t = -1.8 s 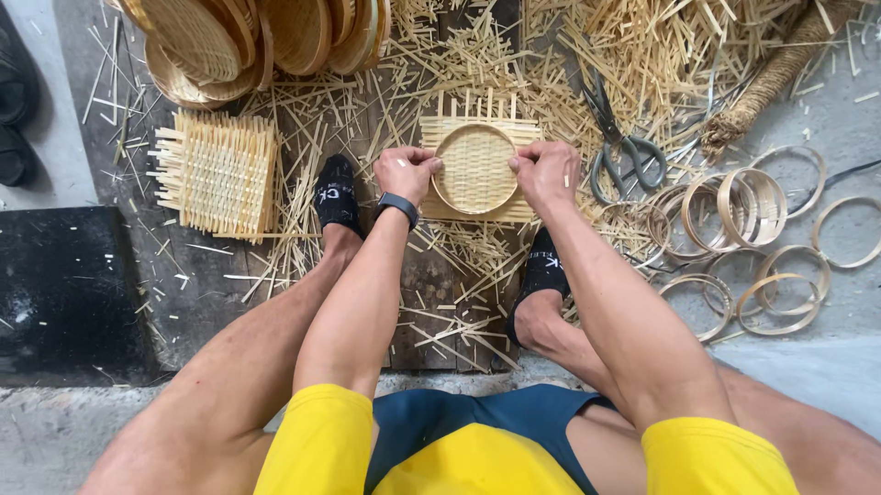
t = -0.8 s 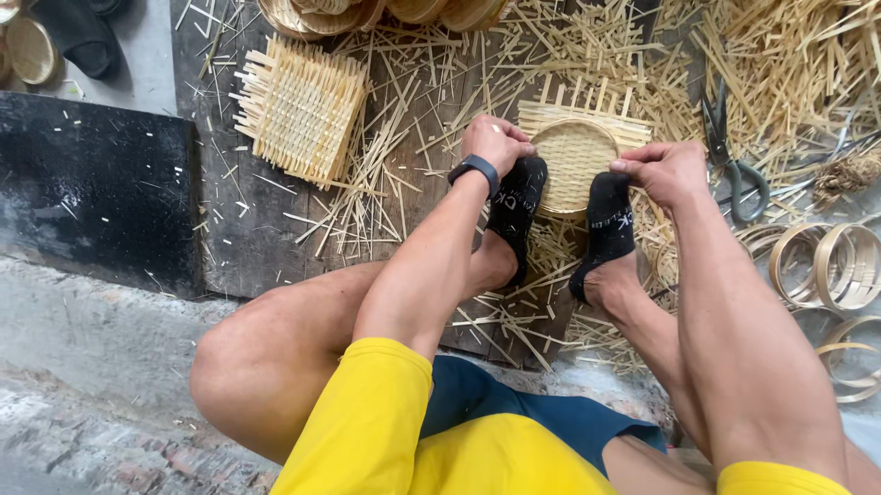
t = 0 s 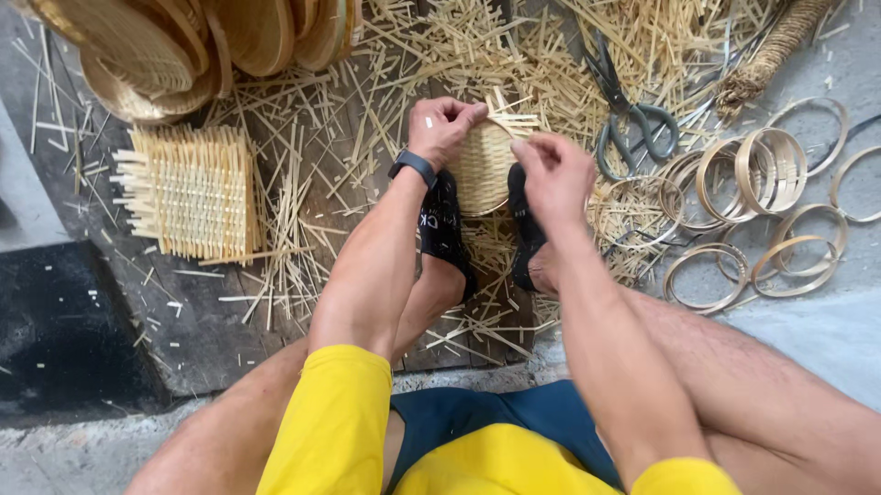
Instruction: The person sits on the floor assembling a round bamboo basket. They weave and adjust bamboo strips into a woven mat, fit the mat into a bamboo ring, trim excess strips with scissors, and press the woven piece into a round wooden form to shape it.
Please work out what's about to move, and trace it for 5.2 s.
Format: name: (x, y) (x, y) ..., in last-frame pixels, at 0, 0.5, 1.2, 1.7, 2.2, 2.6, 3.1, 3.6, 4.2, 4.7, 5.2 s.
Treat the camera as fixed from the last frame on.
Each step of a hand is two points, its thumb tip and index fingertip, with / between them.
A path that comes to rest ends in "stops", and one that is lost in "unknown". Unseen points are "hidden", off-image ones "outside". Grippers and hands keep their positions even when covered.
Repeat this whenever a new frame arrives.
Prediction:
large metal scissors: (622, 110) (622, 110) (609, 108) (588, 161) (568, 138) (576, 129) (560, 135) (546, 137) (560, 142) (546, 140) (541, 134)
woven bamboo mat: (482, 165) (483, 171) (491, 118) (513, 126) (524, 167) (485, 197) (481, 111) (470, 119) (472, 114) hidden hidden
left hand: (491, 102)/(480, 109) (492, 118)/(484, 115) (501, 173)/(455, 116) (482, 186)/(497, 135) (482, 189)/(489, 135) (454, 189)/(485, 146) (500, 184)/(465, 122) (476, 197)/(505, 143) (464, 185)/(483, 139) (494, 181)/(462, 129) (493, 193)/(493, 135)
right hand: (516, 147)/(524, 144) (588, 88)/(602, 95) (607, 154)/(632, 121) (575, 181)/(604, 168) (593, 142)/(606, 135) (590, 141)/(616, 132) (569, 148)/(599, 128) (577, 148)/(595, 134) (574, 154)/(598, 132) (566, 160)/(592, 135) (576, 148)/(587, 126)

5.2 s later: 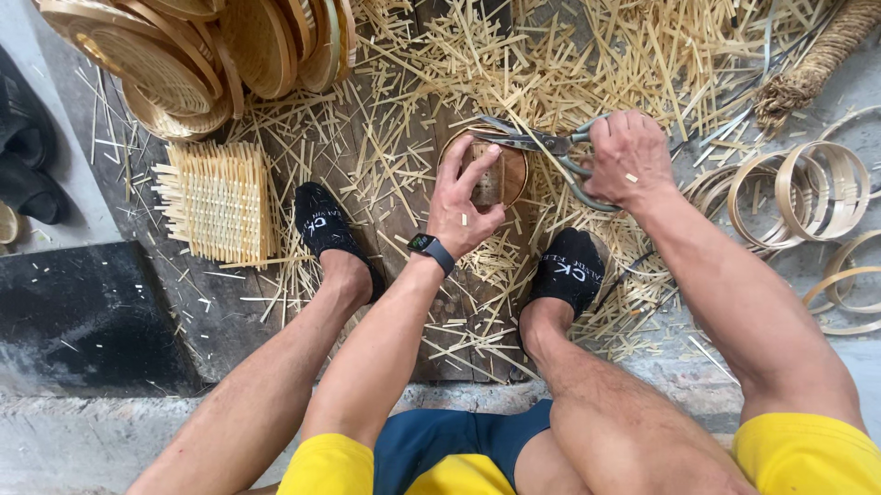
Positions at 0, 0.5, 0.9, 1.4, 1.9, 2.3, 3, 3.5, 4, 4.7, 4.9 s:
large metal scissors: (557, 146) (566, 150) (584, 161) (610, 135) (618, 126) stops
round wooden form with handle: (486, 170) (484, 171) (486, 169) (489, 190) (489, 219) (481, 209) (503, 198) (546, 196) (471, 176) (460, 170) (460, 170)
bamboo ring: hidden hidden (485, 169) (483, 188) (481, 216) (473, 205) (497, 185) hidden hidden hidden hidden
woven bamboo mat: (218, 202) (218, 202) (218, 202) (218, 202) (218, 202) (218, 202) (218, 202) (218, 202) (218, 202) (124, 167) (298, 147)
left hand: (498, 208)/(495, 150) (481, 212)/(505, 161) (469, 160)/(451, 112) (466, 149)/(460, 141) (459, 173)/(458, 172) (444, 232)/(449, 222) (481, 163)/(483, 169) outside/(291, 1) (432, 155)/(428, 141) (141, 170)/(145, 163) (348, 181)/(362, 177)
right hand: (597, 160)/(610, 137) (605, 158)/(617, 155) (613, 177)/(623, 166) (608, 187)/(652, 157) (510, 187)/(519, 195) (508, 208)/(515, 220) (511, 196)/(510, 194) (581, 179)/(546, 175) (506, 173)/(504, 165) (545, 158)/(537, 165) (550, 145)/(531, 150)

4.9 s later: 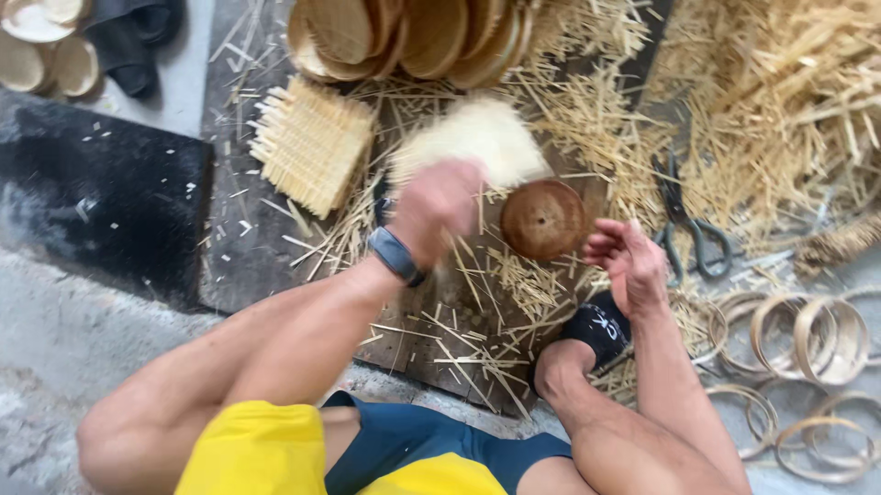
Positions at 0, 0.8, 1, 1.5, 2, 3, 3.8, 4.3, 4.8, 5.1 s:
woven bamboo mat: (468, 148) (549, 243) (556, 242) stops
bamboo ring: hidden hidden (669, 347) (578, 348) (563, 342) (571, 245) (535, 228) (540, 231) (546, 240) (545, 241)
left hand: (460, 190)/(473, 190) (494, 235)/(484, 215) (490, 220)/(459, 186) (604, 236)/(588, 294) (556, 244)/(553, 291) (535, 191)/(529, 198) (507, 206)/(503, 195) (508, 214)/(502, 205) (572, 194)/(574, 188) (563, 191)/(563, 189)
right hand: (624, 229)/(603, 227) (618, 268)/(636, 259) (695, 318)/(709, 310) (593, 304)/(599, 293) (564, 295)/(576, 293) (646, 244)/(644, 240) (578, 237)/(584, 227) (580, 237)/(587, 226) (529, 266)/(524, 287) (529, 269)/(521, 289)

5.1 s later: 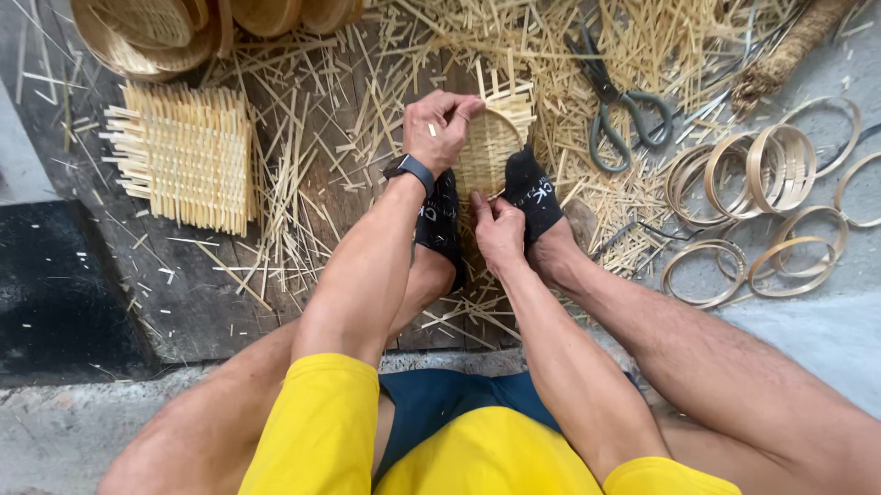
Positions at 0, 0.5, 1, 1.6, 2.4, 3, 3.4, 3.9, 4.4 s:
large metal scissors: (614, 102) (614, 102) (614, 102) (604, 95) (569, 143) (576, 138) (570, 138) (554, 133) (545, 129)
woven bamboo mat: (486, 151) (480, 150) (478, 156) (544, 135) (550, 158) (528, 127) (496, 99) hidden hidden
left hand: (476, 94)/(476, 92) (474, 95)/(469, 105) (461, 120)/(457, 94) (470, 183)/(467, 163) (511, 167)/(477, 123) (484, 172)/(479, 114) (510, 164)/(459, 122) (494, 183)/(502, 135) (508, 176)/(504, 135)
right hand: (473, 191)/(472, 214) (496, 115)/(507, 133) (665, 13)/(674, 22) (606, 147)/(635, 103) (581, 166)/(608, 142) (586, 148)/(608, 140) (583, 150)/(607, 137) (574, 154)/(599, 128) (570, 145)/(589, 129)

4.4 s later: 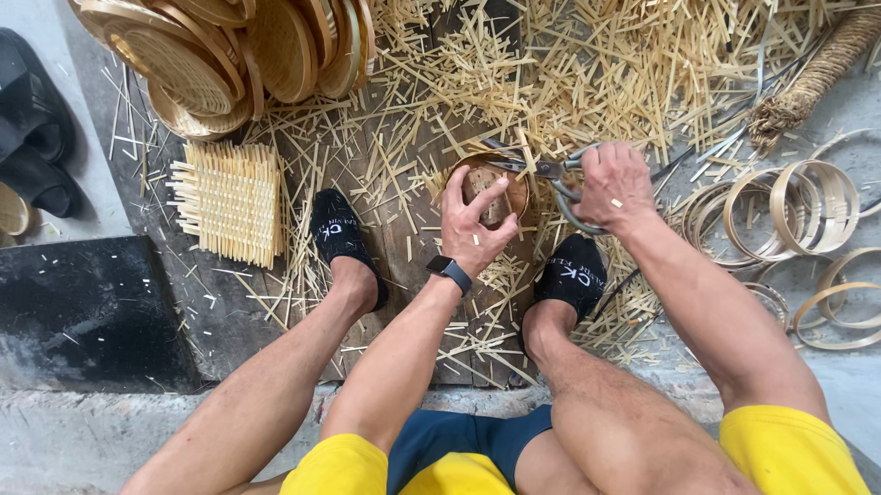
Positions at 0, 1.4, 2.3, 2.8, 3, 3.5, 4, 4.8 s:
large metal scissors: (553, 170) (550, 167) (627, 145) stops
round wooden form with handle: (489, 190) (481, 187) (478, 191) (478, 191) (478, 191) (499, 219) (497, 201) (490, 199)
bamboo ring: hidden hidden (477, 188) (474, 189) (478, 195) (498, 215) (496, 202) (488, 201)
left hand: (512, 217)/(504, 178) (495, 216)/(499, 179) (531, 256)/(551, 247) (540, 262)/(568, 254) (469, 142)/(465, 129) (499, 178)/(496, 170) (455, 173)/(461, 169) (473, 223)/(473, 213)
right hand: (583, 185)/(602, 169) (582, 182)/(598, 165) (613, 179)/(645, 150) (520, 187)/(527, 178) (515, 186)/(523, 173) (528, 200)/(529, 195) (536, 204)/(536, 206) (512, 221)/(521, 224)

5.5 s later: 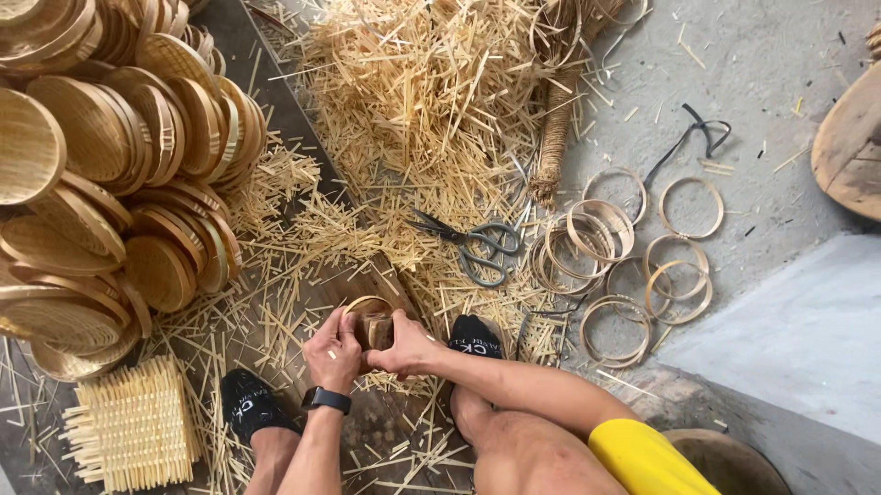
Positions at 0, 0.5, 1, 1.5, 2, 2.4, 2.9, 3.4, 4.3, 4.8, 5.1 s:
round wooden form with handle: (372, 327) (382, 318) (424, 275) (364, 299) (354, 290) (354, 290) hidden hidden hidden hidden hidden
woven bamboo mat: (366, 301) (366, 293) (59, 161) hidden hidden hidden hidden hidden hidden hidden hidden
bamboo ring: (369, 322) (370, 314) (32, 167) hidden hidden hidden hidden hidden hidden hidden hidden
woven bamboo mat: (131, 424) (131, 424) (131, 424) (131, 424) (113, 397) (47, 358) (341, 304) (347, 315) (324, 306) stops
bamboo ring: hidden hidden hidden hidden hidden hidden (596, 283) (596, 283) (658, 264) outside outside
left hand: (349, 316)/(343, 308) (344, 305)/(353, 307) (146, 256)/(150, 225) (333, 292)/(329, 282) (179, 397)/(131, 393) (56, 380)/(64, 374) (337, 325)/(295, 308) (326, 335)/(320, 326) (252, 322)/(218, 321) (353, 221)/(398, 270) (269, 273)/(315, 323)
right hand: (369, 358)/(396, 330) (382, 330)/(396, 314) (440, 269)/(419, 274) (380, 287)/(380, 282) (420, 281)/(420, 286) (413, 262)/(409, 271) (389, 282)/(392, 280) (406, 282)/(409, 278) (618, 222)/(627, 217) (412, 296)/(391, 275) (330, 312)/(317, 306)

